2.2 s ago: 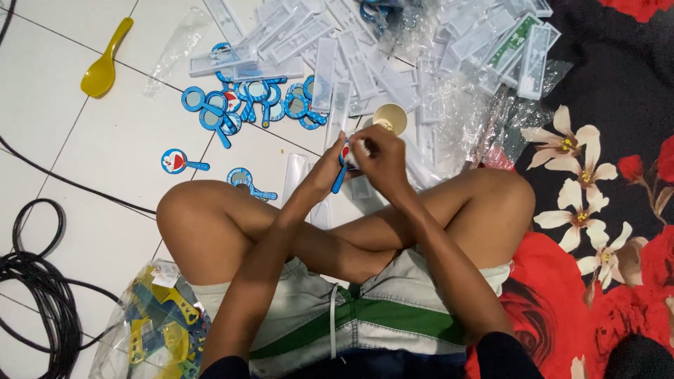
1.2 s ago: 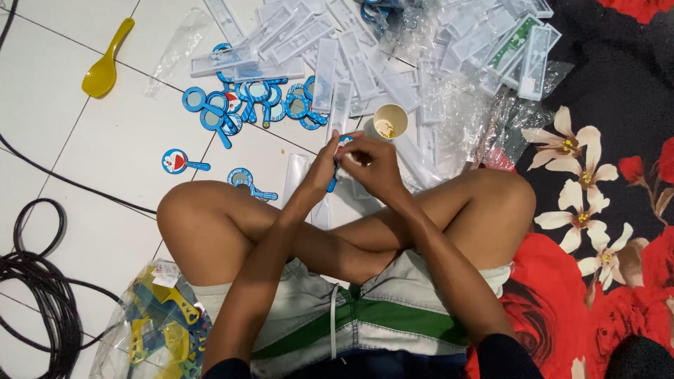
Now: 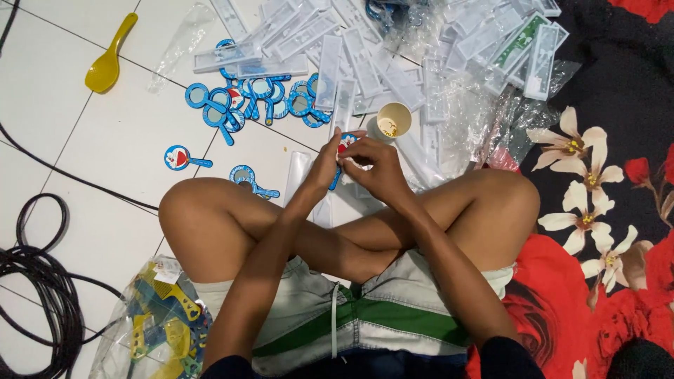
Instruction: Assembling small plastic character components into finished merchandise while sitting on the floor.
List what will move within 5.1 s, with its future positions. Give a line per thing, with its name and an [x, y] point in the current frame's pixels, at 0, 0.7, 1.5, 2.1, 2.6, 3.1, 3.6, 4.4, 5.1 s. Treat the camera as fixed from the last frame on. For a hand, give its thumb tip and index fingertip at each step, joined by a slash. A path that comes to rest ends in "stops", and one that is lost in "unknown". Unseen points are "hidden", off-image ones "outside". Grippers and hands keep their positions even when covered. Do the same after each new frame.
blue Doraemon hand mirror: [342, 155] [328, 143] [330, 133] [341, 126] [336, 132] [342, 137] [351, 146] [350, 138] [365, 130]
small clear plastic sleeve: hidden hidden hidden hidden [448, 118] [420, 145] [369, 190] [370, 179] [370, 178]
left hand: [361, 114]/[364, 128] [316, 117]/[330, 116] [323, 122]/[326, 110] [340, 123]/[339, 121] [338, 127]/[335, 123] [347, 136]/[332, 105] [365, 150]/[364, 144] [359, 145]/[359, 140] [358, 151]/[353, 133]
right hand: [342, 162]/[339, 156] [387, 164]/[387, 163] [345, 162]/[340, 164] [404, 127]/[407, 123] [449, 106]/[451, 95] [433, 110]/[418, 101] [366, 149]/[364, 155] [375, 139]/[358, 156] [367, 151]/[368, 150]

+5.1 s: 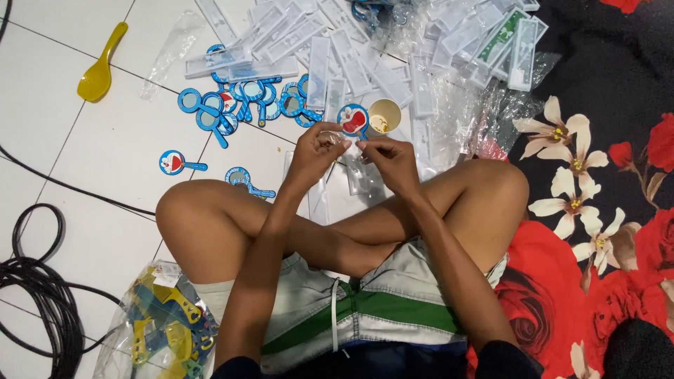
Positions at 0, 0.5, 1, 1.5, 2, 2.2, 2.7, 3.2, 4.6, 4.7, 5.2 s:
blue Doraemon hand mirror: [356, 124] [369, 116] [362, 124] [368, 122] [393, 117] [386, 124] [386, 125] [381, 132] [378, 143] [375, 144] [358, 152]
small clear plastic sleeve: [363, 171] [366, 161] [362, 157] [334, 161] [328, 173] [331, 177] [330, 178] [330, 177] [334, 178] [335, 178] [339, 173]
left hand: [350, 144]/[344, 128] [338, 138]/[338, 147] [333, 133]/[332, 118] [337, 133]/[335, 129] [351, 145]/[356, 143] [356, 151]/[360, 148] [357, 153]/[362, 151] [358, 154]/[361, 151] [360, 157]/[361, 159] [360, 157]/[360, 161] [358, 153]/[359, 155]
right hand: [359, 145]/[360, 143] [374, 139]/[373, 136] [369, 143]/[368, 143] [383, 136]/[377, 123] [416, 117]/[417, 119] [407, 122]/[411, 126] [406, 121]/[410, 124] [402, 124]/[405, 128] [393, 127]/[396, 126] [389, 129]/[392, 129] [371, 141]/[377, 125]

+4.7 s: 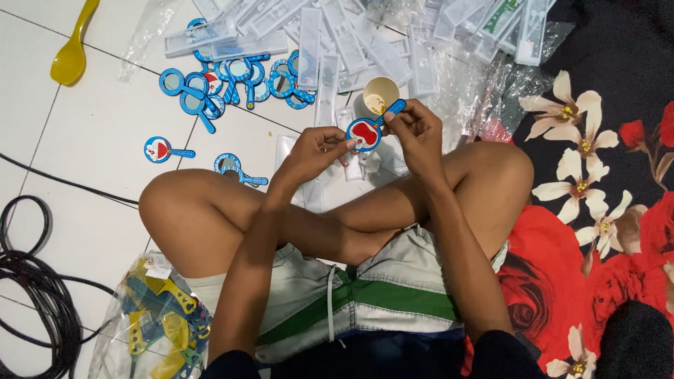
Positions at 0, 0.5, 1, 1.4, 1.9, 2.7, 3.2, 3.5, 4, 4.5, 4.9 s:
blue Doraemon hand mirror: [371, 128] [353, 137] [349, 138] [330, 162] [332, 154] [340, 122] [339, 132] [352, 149] [351, 151] [365, 158] [366, 160]
small clear plastic sleeve: [329, 166] [333, 161] [333, 159] [330, 164] [333, 154] [352, 119] [353, 126] [361, 137] [351, 145] [361, 152] [361, 153]
left hand: [356, 143]/[356, 147] [353, 138]/[354, 141] [351, 138]/[353, 138] [351, 138]/[355, 137] [336, 125]/[339, 117] [338, 124]/[337, 121] [343, 137]/[339, 124] [354, 155]/[354, 142] [346, 125]/[347, 117] [349, 133]/[348, 130] [346, 131]/[344, 126]
right hand: [386, 112]/[389, 112] [367, 125]/[374, 107] [375, 117]/[379, 108] [354, 135]/[352, 136] [355, 136]/[360, 130] [378, 117]/[383, 110] [378, 119]/[380, 115] [390, 113]/[411, 83] [361, 129]/[362, 125] [358, 124]/[356, 119] [363, 119]/[351, 119]

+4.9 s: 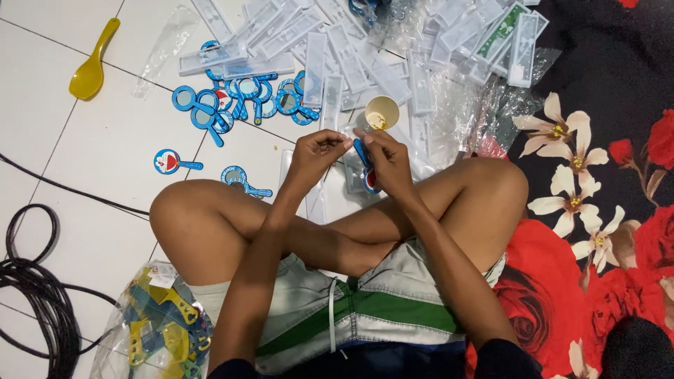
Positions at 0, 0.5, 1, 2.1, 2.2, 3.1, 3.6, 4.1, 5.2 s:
blue Doraemon hand mirror: [369, 173] [366, 170] [361, 169] [327, 191] [324, 193] [312, 166] [305, 147] [284, 153] hidden
small clear plastic sleeve: [363, 166] [362, 166] [359, 166] [338, 181] [335, 185] [321, 155] [312, 136] [294, 131] hidden
gold twist tie: hidden hidden hidden hidden hidden hidden hidden [339, 158] [334, 142]
left hand: [349, 145]/[348, 141] [353, 144]/[351, 140] [351, 145]/[348, 139] [352, 167]/[350, 158] [352, 171]/[349, 165] [348, 163]/[355, 162] [317, 140]/[321, 140] [292, 124]/[302, 126] [327, 141]/[336, 137]
right hand: [366, 134]/[354, 134] [363, 138]/[367, 132] [355, 145]/[357, 137] [358, 172]/[353, 153] [358, 176]/[354, 165] [357, 162]/[353, 153] [348, 137]/[345, 135] [335, 164]/[338, 164] [337, 143]/[337, 147]

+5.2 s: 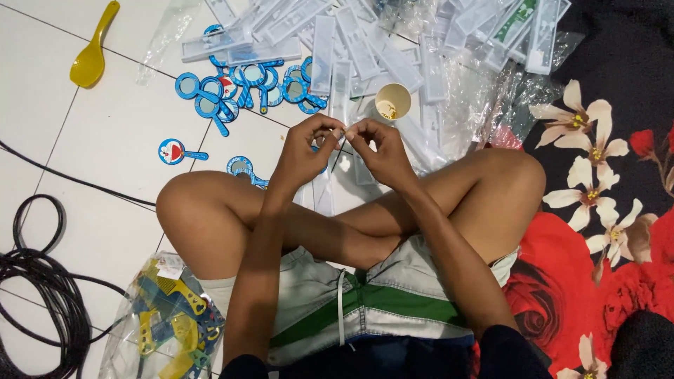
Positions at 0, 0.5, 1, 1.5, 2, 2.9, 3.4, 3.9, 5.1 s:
blue Doraemon hand mirror: hidden hidden [334, 157] [339, 160] [337, 171] [333, 156] [332, 158] hidden [334, 185]
small clear plastic sleeve: hidden hidden [336, 153] [341, 154] [343, 162] [342, 148] [340, 147] [357, 129] [343, 172]
gold twist tie: [344, 133] [345, 130] [346, 131] [349, 135] [354, 149] [352, 139] [352, 136] [352, 133] [360, 148]
left hand: [337, 131]/[346, 128] [342, 128]/[347, 128] [340, 128]/[344, 128] [343, 133]/[349, 136] [352, 140]/[356, 147] [352, 141]/[355, 133] [349, 139]/[356, 132] [347, 136]/[352, 123] [357, 149]/[361, 150]
right hand: [347, 134]/[347, 138] [345, 134]/[346, 133] [348, 131]/[350, 131] [350, 136]/[351, 137] [354, 147]/[363, 153] [360, 136]/[365, 143] [357, 136]/[358, 138] [357, 130]/[358, 132] [360, 148]/[365, 146]

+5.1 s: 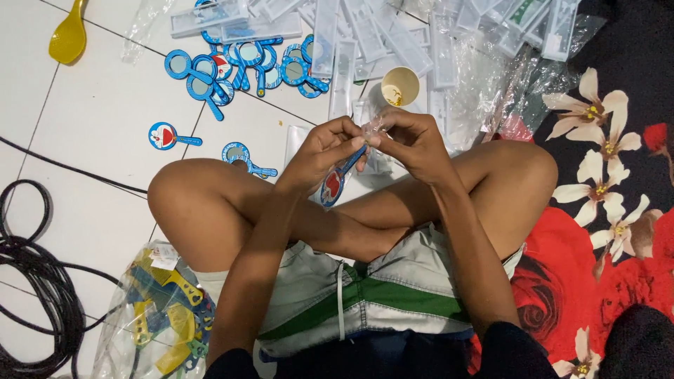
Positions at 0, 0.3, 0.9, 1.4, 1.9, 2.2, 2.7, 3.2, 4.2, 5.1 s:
blue Doraemon hand mirror: [337, 180] [337, 180] [353, 168] [366, 157] [361, 162] [361, 164] [361, 166] [362, 174] [375, 121] [387, 94]
small clear plastic sleeve: [347, 166] [346, 168] [370, 123] [366, 149] [364, 154] [362, 155] [362, 158] [363, 166] [354, 113] [364, 103]
gold twist tie: [365, 140] [367, 141] [365, 131] [367, 132] [369, 130] [368, 127] [369, 135] [370, 139] [339, 107] [344, 108]
left hand: [362, 142]/[367, 143] [364, 142]/[360, 139] [359, 130]/[361, 128] [365, 137]/[366, 127] [363, 133]/[368, 125] [361, 130]/[364, 124] [365, 137]/[368, 133] [366, 142]/[369, 144] [331, 107]/[330, 108] [341, 111]/[342, 109]
right hand: [366, 140]/[371, 138] [367, 142]/[370, 143] [369, 131]/[371, 137] [368, 124]/[368, 134] [370, 125]/[370, 133] [377, 120]/[372, 132] [370, 127]/[370, 131] [370, 134]/[371, 139] [376, 115]/[379, 108] [405, 87]/[405, 88]

